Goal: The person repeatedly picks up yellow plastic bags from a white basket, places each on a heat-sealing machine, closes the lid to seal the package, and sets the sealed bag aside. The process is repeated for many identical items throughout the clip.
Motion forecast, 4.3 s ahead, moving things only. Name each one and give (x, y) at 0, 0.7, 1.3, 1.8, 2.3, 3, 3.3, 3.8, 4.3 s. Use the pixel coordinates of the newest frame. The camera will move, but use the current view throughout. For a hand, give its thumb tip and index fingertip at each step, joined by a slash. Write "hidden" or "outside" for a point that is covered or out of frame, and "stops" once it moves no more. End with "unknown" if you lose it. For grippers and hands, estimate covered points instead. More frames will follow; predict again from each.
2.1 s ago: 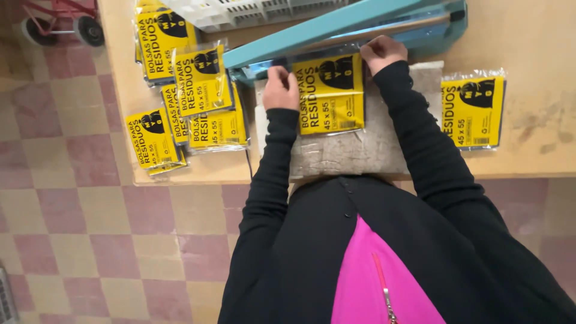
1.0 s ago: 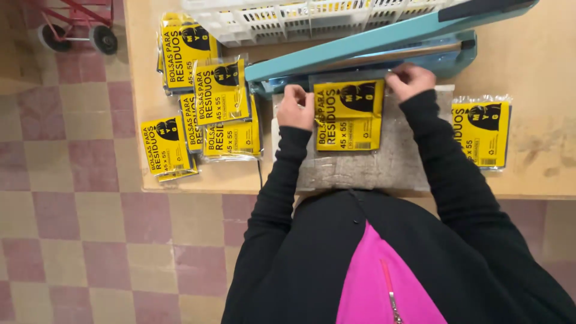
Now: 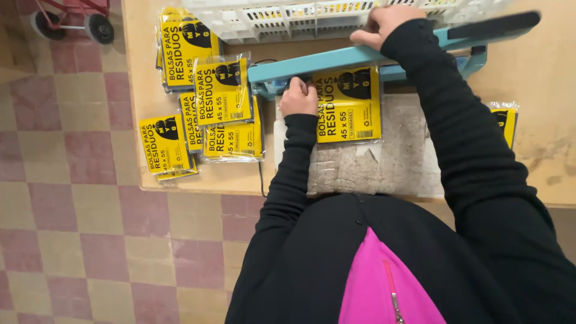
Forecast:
teal heat sealer lid: (387, 50) (368, 54) (383, 49) (394, 53) (395, 37) (395, 37) (395, 37) (395, 37) (391, 35)
yellow trash bag packet: (347, 105) (347, 103) (347, 103) (347, 103) (338, 97) (463, 132) (490, 132) stops
yellow trash bag packet: (222, 92) (216, 88) (213, 87) (235, 149) (260, 161) (343, 144) (361, 132) (350, 100) (351, 95)
left hand: (309, 83)/(303, 91) (195, 83)/(184, 88) (177, 79)/(171, 83) (200, 141)/(195, 137) (219, 160)/(213, 157) (284, 149)/(283, 147) (311, 117)/(312, 115) (314, 76)/(307, 79) (315, 75)/(307, 77)
right hand: (354, 37)/(375, 28) (349, 54)/(371, 41) (345, 51)/(370, 37) (353, 35)/(373, 26) (355, 85)/(372, 72) (488, 128)/(506, 120) (401, 117)/(393, 100) (381, 56)/(388, 58) (353, 21)/(374, 13)

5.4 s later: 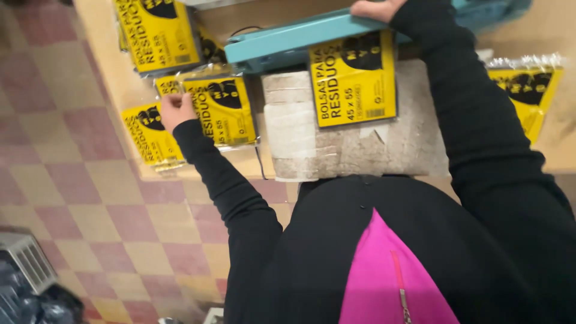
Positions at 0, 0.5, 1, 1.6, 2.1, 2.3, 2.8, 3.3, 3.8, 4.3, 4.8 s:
teal heat sealer lid: (378, 20) (375, 20) (401, 10) (401, 10) (401, 10) (401, 10) (401, 10) (401, 10) (401, 10) (401, 10) (383, 19)
yellow trash bag packet: (354, 79) (354, 79) (354, 79) (478, 84) (522, 110) stops
yellow trash bag packet: (220, 112) (206, 113) (197, 151) (258, 157) (352, 131) (345, 107) (357, 127) (364, 130) (348, 83) stops
left hand: (191, 94)/(183, 98) (161, 104)/(159, 107) (163, 153)/(160, 149) (193, 161)/(190, 156) (288, 113)/(289, 108) (294, 82)/(294, 78) (302, 108)/(303, 106) (309, 101)/(310, 101) (306, 50)/(299, 53) (308, 49)/(302, 58) (304, 55)/(300, 64)
right hand: (356, 13)/(376, 6) (343, 1)/outside (389, 20)/(399, 12) (508, 69)/(538, 48) (447, 104)/(448, 65) (394, 57)/(390, 51) (412, 93)/(417, 95) (420, 81)/(423, 85) (387, 19)/(395, 19) (384, 17)/(397, 20) outside

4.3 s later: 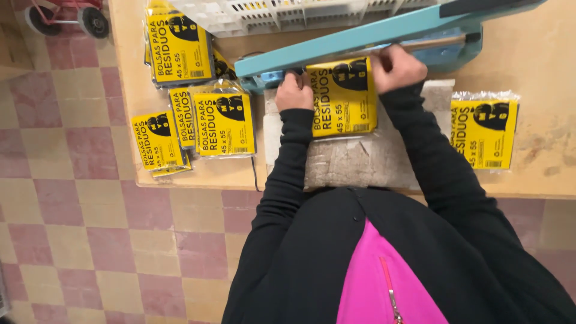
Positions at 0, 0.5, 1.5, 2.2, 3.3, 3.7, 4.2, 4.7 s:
teal heat sealer lid: (383, 34) (371, 52) (371, 54) (394, 57) (383, 63) stops
yellow trash bag packet: (342, 97) (340, 101) (343, 103) (351, 105) (509, 142) (479, 146) (448, 164) (524, 138)
left hand: (305, 76)/(300, 84) (302, 82)/(298, 89) (366, 138)/(375, 127) (324, 99)/(307, 83) (264, 129)/(263, 127) (334, 151)/(331, 137) (418, 142)/(418, 138) (332, 112)/(328, 99)
right hand: (372, 52)/(383, 55) (346, 38)/(369, 27) (346, 50)/(367, 42) (371, 31)/(378, 24) (535, 140)/(548, 132) (519, 144)/(522, 141) (486, 146)/(488, 137) (523, 132)/(527, 126)

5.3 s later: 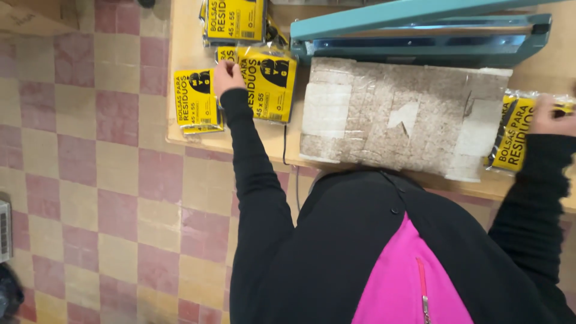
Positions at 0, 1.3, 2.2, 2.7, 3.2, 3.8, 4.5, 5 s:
teal heat sealer lid: (432, 7) (432, 7) outside (414, 27) (413, 31) (421, 26) (453, 4) (453, 4)
yellow trash bag packet: (531, 131) (543, 137) stops
yellow trash bag packet: (265, 86) (381, 95) (386, 77) (383, 80) (385, 79) (385, 79) (397, 75) (422, 83)
yellow trash bag packet: hidden (249, 70) (249, 70) (249, 70) (249, 70) (242, 87) (230, 84) (310, 109)
left hand: (237, 66)/(233, 67) (349, 61)/(349, 61) (351, 51)/(343, 54) (350, 53)/(342, 60) (294, 75)/(285, 81) (222, 60)/(217, 62) (198, 86)/(195, 85) (252, 101)/(246, 100)
right hand: (521, 106)/(533, 97) (428, 60)/(423, 61) (410, 2)/outside (395, 22)/(415, 11) (394, 33)/(416, 22) (396, 23)/(418, 12) (423, 55)/(430, 52) (450, 84)/(465, 77)

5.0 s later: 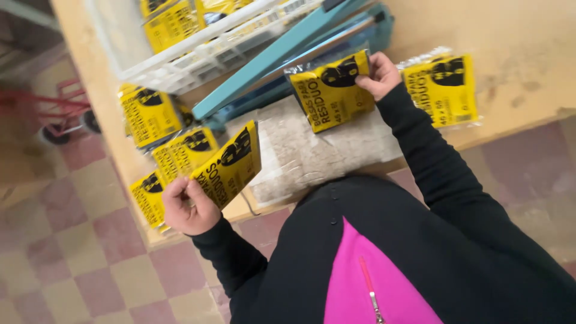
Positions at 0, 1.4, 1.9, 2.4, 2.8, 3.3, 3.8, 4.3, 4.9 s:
teal heat sealer lid: (292, 40) (292, 40) (304, 45) (309, 60) (310, 63) (308, 56) (306, 49) (297, 48) (297, 48)
yellow trash bag packet: (333, 90) (447, 91) (447, 91) (447, 91) (447, 91) (447, 91) (447, 91) (447, 91) hidden
yellow trash bag packet: (229, 167) (303, 107) (300, 106) (294, 109) (294, 109) (294, 109) (294, 109) (323, 94) (447, 85)
yellow trash bag packet: (194, 149) (194, 149) (194, 149) (194, 149) (194, 149) (195, 157) (175, 186) (233, 190) (315, 147)
left hand: (190, 180)/(185, 180) (271, 94)/(265, 104) (268, 93)/(266, 104) (252, 107)/(249, 120) (190, 155)/(177, 162) (179, 147)/(176, 149) (169, 184)/(166, 184) (198, 199)/(197, 198) (274, 146)/(275, 145)
right hand: (357, 79)/(365, 68) (324, 58)/(335, 54) (281, 42)/(292, 29) (292, 61)/(308, 43) (293, 72)/(307, 48) (286, 64)/(301, 41) (307, 35)/(311, 38) (351, 79)/(360, 58) (369, 114)/(364, 87)

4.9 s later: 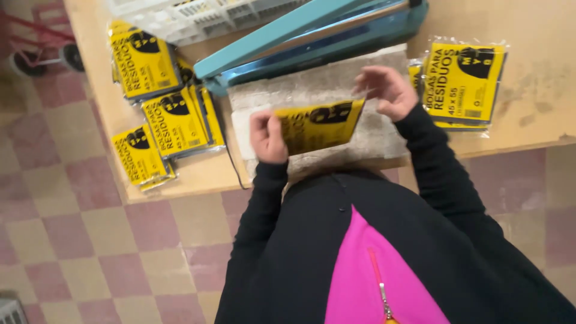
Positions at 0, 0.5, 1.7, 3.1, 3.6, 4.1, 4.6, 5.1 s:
teal heat sealer lid: (315, 14) (315, 14) (329, 30) (321, 5) (321, 5) (321, 5) (321, 5) (320, 11)
yellow trash bag packet: (319, 126) (309, 82) (315, 85) (304, 79) (455, 74) stops
yellow trash bag packet: (146, 61) (146, 61) (146, 61) (185, 118) (314, 121) (312, 105) (308, 87) (307, 82)
left hand: (272, 120)/(272, 118) (268, 66)/(263, 67) (167, 63)/(163, 75) (156, 141)/(153, 136) (271, 125)/(268, 119) (274, 96)/(275, 96) (270, 70)/(265, 70) (272, 68)/(266, 69)
right hand: (376, 100)/(375, 70) (330, 35)/(336, 36) (304, 33)/(319, 21) (330, 63)/(341, 42) (435, 86)/(464, 54) (339, 66)/(335, 68) (332, 41)/(342, 32) (289, 15)/(301, 9)

